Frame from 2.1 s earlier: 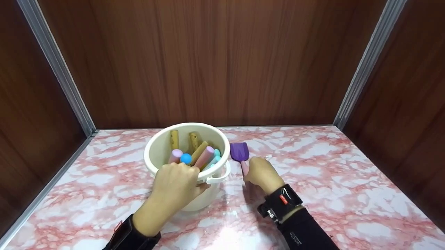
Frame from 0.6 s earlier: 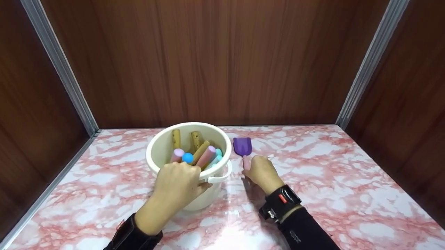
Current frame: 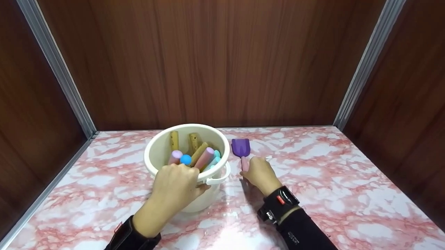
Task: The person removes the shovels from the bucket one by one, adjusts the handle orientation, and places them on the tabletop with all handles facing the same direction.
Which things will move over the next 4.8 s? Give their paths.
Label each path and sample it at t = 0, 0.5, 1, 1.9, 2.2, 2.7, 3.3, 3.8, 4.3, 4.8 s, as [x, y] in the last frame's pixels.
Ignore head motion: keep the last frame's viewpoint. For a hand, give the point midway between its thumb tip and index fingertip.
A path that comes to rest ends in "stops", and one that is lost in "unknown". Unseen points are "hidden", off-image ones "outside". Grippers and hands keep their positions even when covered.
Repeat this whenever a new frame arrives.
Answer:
purple shovel with pink handle: [243, 157] [242, 157] [240, 156] [236, 148] stops
right hand: [248, 172] [247, 171] [245, 172] [255, 152] [253, 140] [215, 142] [201, 151] stops

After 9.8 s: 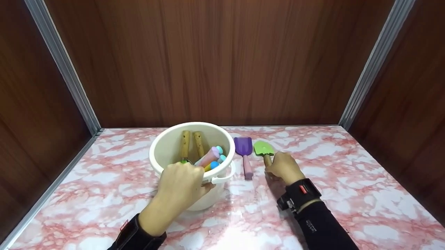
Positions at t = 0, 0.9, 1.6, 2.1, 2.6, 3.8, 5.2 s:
shovel with light blue handle: [219, 149] [219, 149] [219, 149] [219, 149] [219, 149] hidden [200, 152]
right hand: [274, 168] [273, 166] [274, 170] [273, 164] [280, 148] [214, 144] [212, 143]

